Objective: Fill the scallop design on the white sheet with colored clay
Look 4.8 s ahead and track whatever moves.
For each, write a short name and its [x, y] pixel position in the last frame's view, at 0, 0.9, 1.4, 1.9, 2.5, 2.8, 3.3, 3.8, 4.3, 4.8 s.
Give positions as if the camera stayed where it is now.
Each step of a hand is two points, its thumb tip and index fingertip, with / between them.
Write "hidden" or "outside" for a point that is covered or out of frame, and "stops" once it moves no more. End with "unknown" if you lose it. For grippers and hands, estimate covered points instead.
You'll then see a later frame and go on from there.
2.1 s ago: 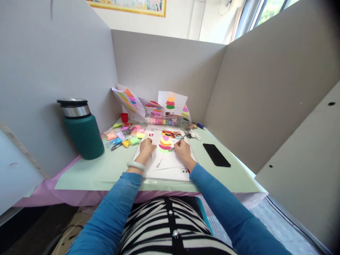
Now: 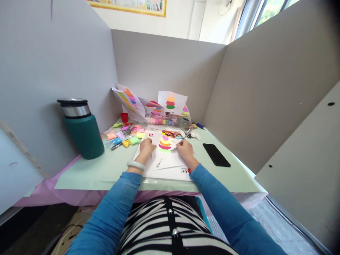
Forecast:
metal clay spatula: [183, 140] [183, 139] [195, 136] [194, 135] [180, 139] [179, 140] [181, 140] [180, 140] [179, 140] [184, 140]
left hand: [153, 147]/[153, 144] [153, 147]/[152, 144] [159, 143]/[155, 142] [157, 144]/[155, 143] [154, 147]/[153, 145] stops
right hand: [179, 145]/[178, 144] [179, 144]/[178, 144] [185, 135]/[185, 138] [184, 136]/[184, 139] [174, 142]/[174, 146] [173, 143]/[173, 147] [176, 143]/[176, 146] [176, 143]/[175, 146] [174, 143]/[174, 146] [179, 142]/[177, 144]

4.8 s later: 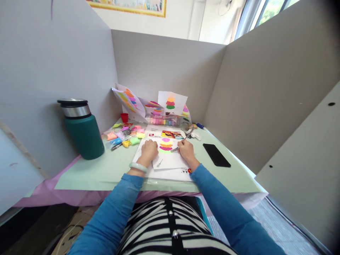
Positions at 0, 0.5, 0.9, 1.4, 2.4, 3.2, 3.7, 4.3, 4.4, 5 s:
metal clay spatula: [184, 140] [184, 139] [185, 140] [180, 139] [154, 135] [154, 137] [151, 138] stops
left hand: [155, 148]/[156, 148] [155, 148]/[157, 148] [155, 148]/[157, 148] [169, 148]/[170, 145] [159, 145]/[159, 143] [159, 147]/[159, 145] [157, 148]/[157, 145] [152, 146]/[152, 143] [153, 146]/[153, 143] [155, 146]/[155, 146]
right hand: [179, 143]/[178, 144] [180, 142]/[178, 144] [181, 142]/[180, 144] [171, 144]/[170, 145] [178, 149]/[177, 146] stops

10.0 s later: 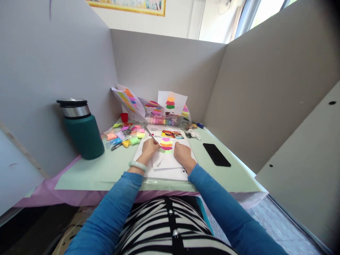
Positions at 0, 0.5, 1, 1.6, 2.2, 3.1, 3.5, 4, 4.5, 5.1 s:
metal clay spatula: [153, 138] [148, 138] [152, 138] [150, 138] [149, 138] [146, 137] [146, 137] [147, 138] [148, 138] [163, 137]
left hand: [158, 146]/[157, 145] [153, 145]/[152, 145] [156, 145]/[156, 144] [155, 145]/[154, 144] [153, 144]/[153, 144] [151, 144]/[151, 144] [151, 144]/[150, 143] [151, 144]/[151, 143] [151, 144]/[151, 144] [168, 145]/[167, 149]
right hand: [179, 149]/[177, 147] [178, 149]/[176, 147] [179, 149]/[177, 147] [179, 149]/[176, 147] [179, 149]/[176, 147] [178, 149]/[176, 147] [178, 149]/[176, 147] [178, 149]/[176, 147] [179, 149]/[176, 147] [172, 142]/[169, 142]

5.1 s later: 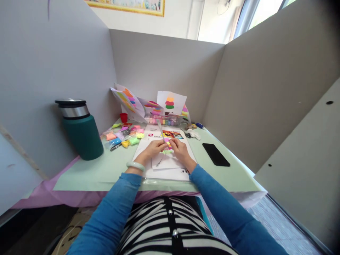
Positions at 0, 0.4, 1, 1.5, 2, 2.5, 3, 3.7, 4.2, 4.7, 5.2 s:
metal clay spatula: [163, 137] [174, 137] [180, 139] [179, 140] [183, 140] [180, 141] [183, 140] [182, 140] [180, 140] stops
left hand: [168, 145]/[167, 149] [170, 150]/[168, 155] [152, 145]/[154, 143] [152, 148]/[154, 146] [153, 148]/[154, 147] [153, 148]/[155, 147] [164, 152]/[155, 147] [165, 155]/[155, 146] stops
right hand: [171, 142]/[169, 142] [171, 140]/[173, 145] [176, 140]/[175, 144] [173, 143]/[173, 147] [179, 142]/[177, 145] [174, 143]/[174, 146] [178, 142]/[177, 145] [177, 142]/[176, 145] [176, 143]/[175, 146] stops

